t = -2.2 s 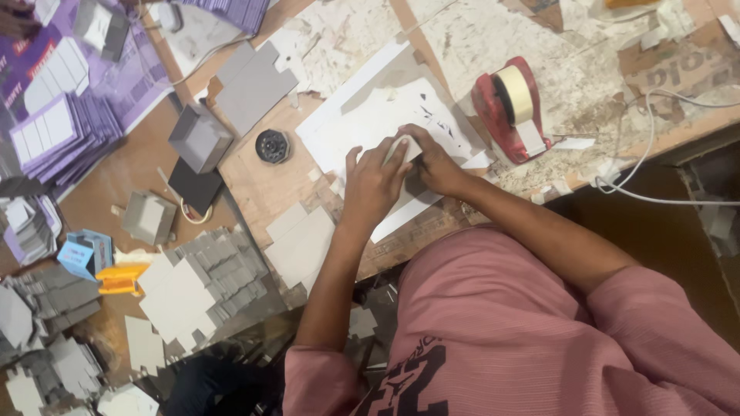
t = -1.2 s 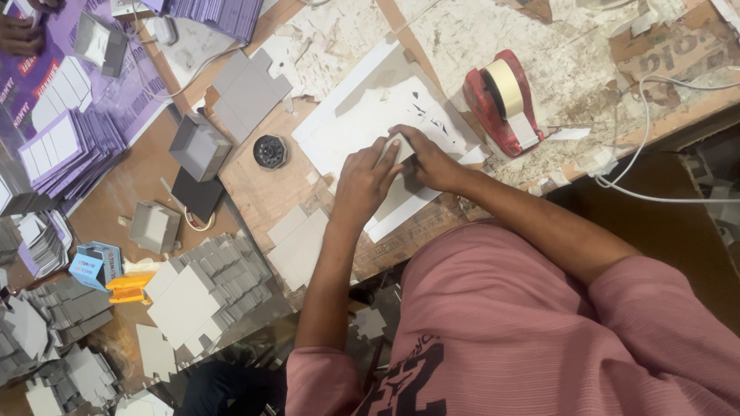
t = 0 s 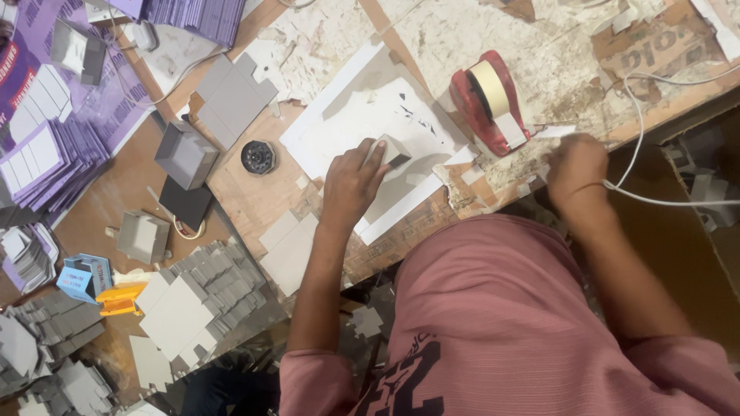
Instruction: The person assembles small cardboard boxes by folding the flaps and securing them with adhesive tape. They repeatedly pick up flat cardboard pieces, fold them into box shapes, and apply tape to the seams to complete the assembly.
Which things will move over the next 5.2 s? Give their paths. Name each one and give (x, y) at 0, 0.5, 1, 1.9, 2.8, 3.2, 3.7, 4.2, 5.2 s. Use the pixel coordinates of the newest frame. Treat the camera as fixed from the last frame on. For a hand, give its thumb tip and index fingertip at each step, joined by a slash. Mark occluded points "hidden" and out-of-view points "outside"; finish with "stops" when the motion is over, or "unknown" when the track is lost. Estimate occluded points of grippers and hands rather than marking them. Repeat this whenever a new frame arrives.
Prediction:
small grey cardboard box: (391, 156) (390, 158) (391, 158) (389, 161) (385, 162) (386, 169) (386, 187) (394, 174) (401, 163)
short strip of tape: hidden (549, 73) (495, 77) (399, 84) (384, 97) (395, 128) (408, 166) (412, 144) (416, 156)
left hand: (388, 171)/(382, 145) (387, 170)/(380, 145) (388, 171)/(382, 146) (388, 173)/(378, 145) (390, 171)/(368, 130) (388, 174)/(364, 134) (384, 158)/(367, 132) (405, 199)/(405, 164) (411, 173)/(406, 140)
right hand: (554, 154)/(557, 161) (509, 133)/(554, 72) (575, 149)/(605, 113) (400, 143)/(394, 81) (385, 148)/(385, 98) (404, 158)/(420, 105) (416, 200)/(407, 163) (413, 176)/(413, 139) (421, 158)/(424, 112)

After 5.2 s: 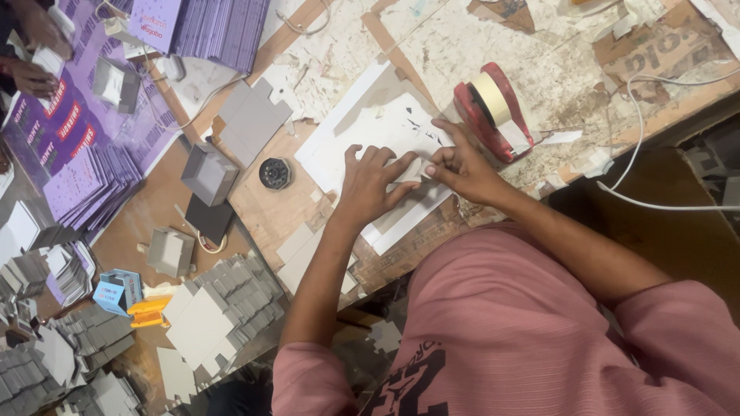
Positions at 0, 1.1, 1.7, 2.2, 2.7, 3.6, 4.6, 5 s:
small grey cardboard box: (410, 176) (404, 178) (400, 182) (423, 186) stops
left hand: (419, 185)/(414, 153) (421, 191)/(409, 144) (438, 227)/(427, 207) (424, 203)/(419, 170) stops
right hand: (430, 170)/(433, 126) (409, 174)/(414, 167) (429, 197)/(422, 160) (488, 159)/(495, 143) (514, 138)/(509, 139) (566, 166)/(575, 163) (569, 164)/(568, 143) (503, 187)/(520, 140)

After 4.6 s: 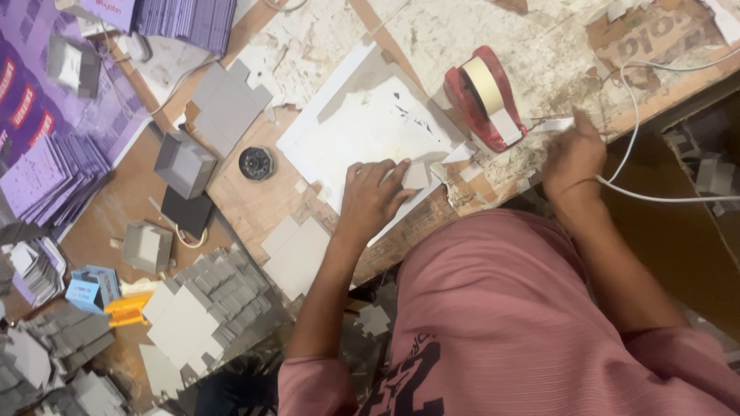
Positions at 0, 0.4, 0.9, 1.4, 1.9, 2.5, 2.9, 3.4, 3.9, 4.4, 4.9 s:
small grey cardboard box: (414, 176) (414, 175) (417, 178) (417, 178) (411, 177) (414, 188) (418, 188) stops
short strip of tape: hidden (507, 130) (425, 131) (412, 130) (426, 132) (422, 146) (419, 155) (458, 156) (435, 194) hidden hidden
left hand: (416, 194)/(408, 161) (416, 192)/(409, 159) (416, 196)/(411, 161) (416, 195)/(411, 162) (419, 192)/(399, 151) (400, 171)/(375, 197) (422, 205)/(416, 170) (428, 201)/(411, 189) (419, 190)/(413, 187) stops
right hand: (560, 151)/(559, 129) (497, 177)/(514, 129) (432, 171)/(436, 101) (417, 177)/(411, 119) (422, 164)/(423, 129) (440, 206)/(432, 190) (437, 195)/(431, 187) (450, 187)/(453, 147) (434, 195)/(450, 166) (422, 205)/(437, 188) (438, 188)/(431, 192)

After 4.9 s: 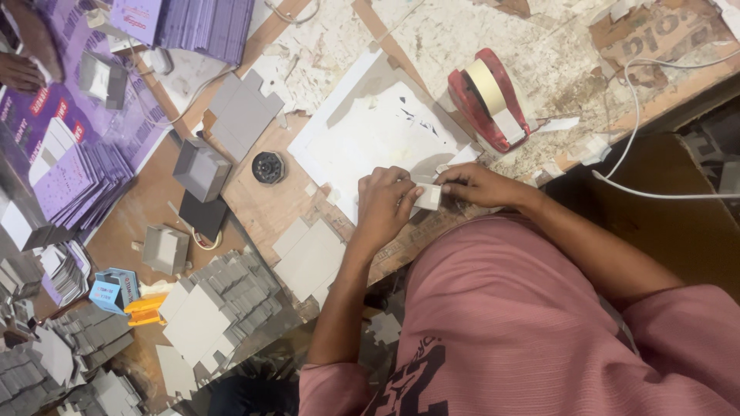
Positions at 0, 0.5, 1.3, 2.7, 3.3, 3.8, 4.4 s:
small grey cardboard box: (425, 194) (447, 199) hidden hidden hidden hidden hidden
grey cardboard box blank: (310, 257) (310, 257) (343, 220) (377, 187) (401, 170) stops
left hand: (421, 190)/(419, 189) (369, 203)/(350, 178) (380, 242)/(333, 186) (397, 190)/(377, 179) (405, 182)/(391, 145) (410, 179)/(397, 144) (412, 181)/(400, 150)
right hand: (444, 190)/(437, 194) (494, 204)/(487, 206) (576, 247)/(576, 243) (431, 180)/(402, 144) (425, 169)/(411, 140) (418, 172)/(412, 131) (517, 125)/(523, 123)

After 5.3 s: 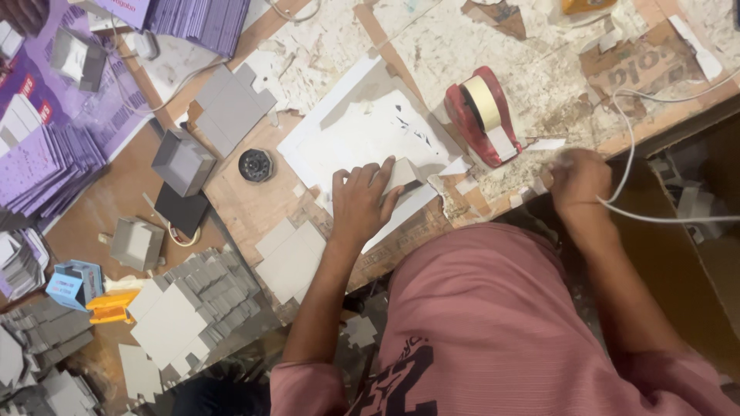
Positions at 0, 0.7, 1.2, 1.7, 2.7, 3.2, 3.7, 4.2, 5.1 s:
grey cardboard box blank: (400, 177) (399, 177) (398, 175) (401, 178) (403, 178) (391, 190) (413, 188) stops
short strip of tape: hidden (540, 107) (584, 140) (434, 116) (417, 136) (426, 146) (436, 156) (434, 156) (442, 155)
left hand: (401, 187)/(390, 155) (398, 186)/(388, 156) (398, 189)/(388, 158) (401, 191)/(390, 160) (405, 192)/(392, 161) (382, 163)/(348, 145) (417, 209)/(415, 169) (425, 207)/(421, 169) (431, 204)/(422, 171)
right hand: (551, 159)/(559, 159) (506, 148)/(534, 107) (561, 164)/(589, 138) (425, 160)/(430, 106) (413, 167)/(417, 133) (426, 245)/(415, 186) (434, 188)/(432, 151) (428, 183)/(428, 151) (432, 182)/(438, 149)

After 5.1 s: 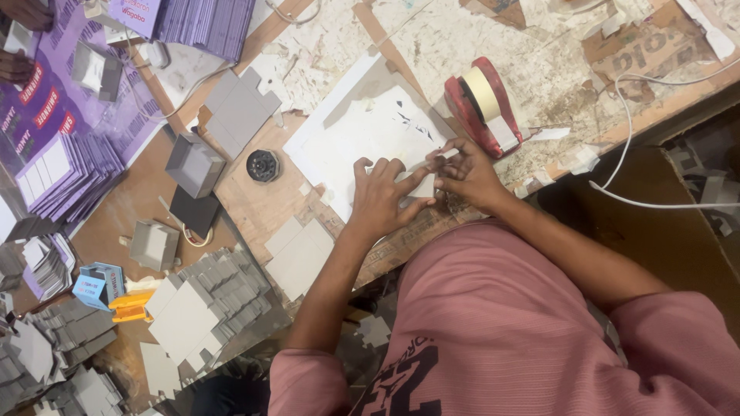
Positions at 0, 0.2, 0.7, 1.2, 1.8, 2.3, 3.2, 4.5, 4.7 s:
grey cardboard box blank: (419, 185) (420, 185) (421, 186) (421, 184) (400, 174) (418, 171) stops
short strip of tape: (447, 154) (456, 167) (436, 185) hidden hidden hidden hidden hidden hidden
short strip of tape: hidden hidden hidden hidden hidden hidden (517, 151) (546, 98) (544, 120)
left hand: (435, 203)/(426, 170) (435, 203)/(426, 169) (433, 202)/(427, 169) (433, 203)/(426, 168) (426, 213)/(412, 190) (416, 189)/(419, 168) stops
right hand: (438, 181)/(444, 148) (454, 171)/(451, 161) (432, 186)/(435, 155) (442, 180)/(442, 172) (433, 183)/(423, 160) (467, 154)/(470, 141) (522, 159)/(521, 164) (511, 142)/(542, 99) (513, 156)/(539, 119)

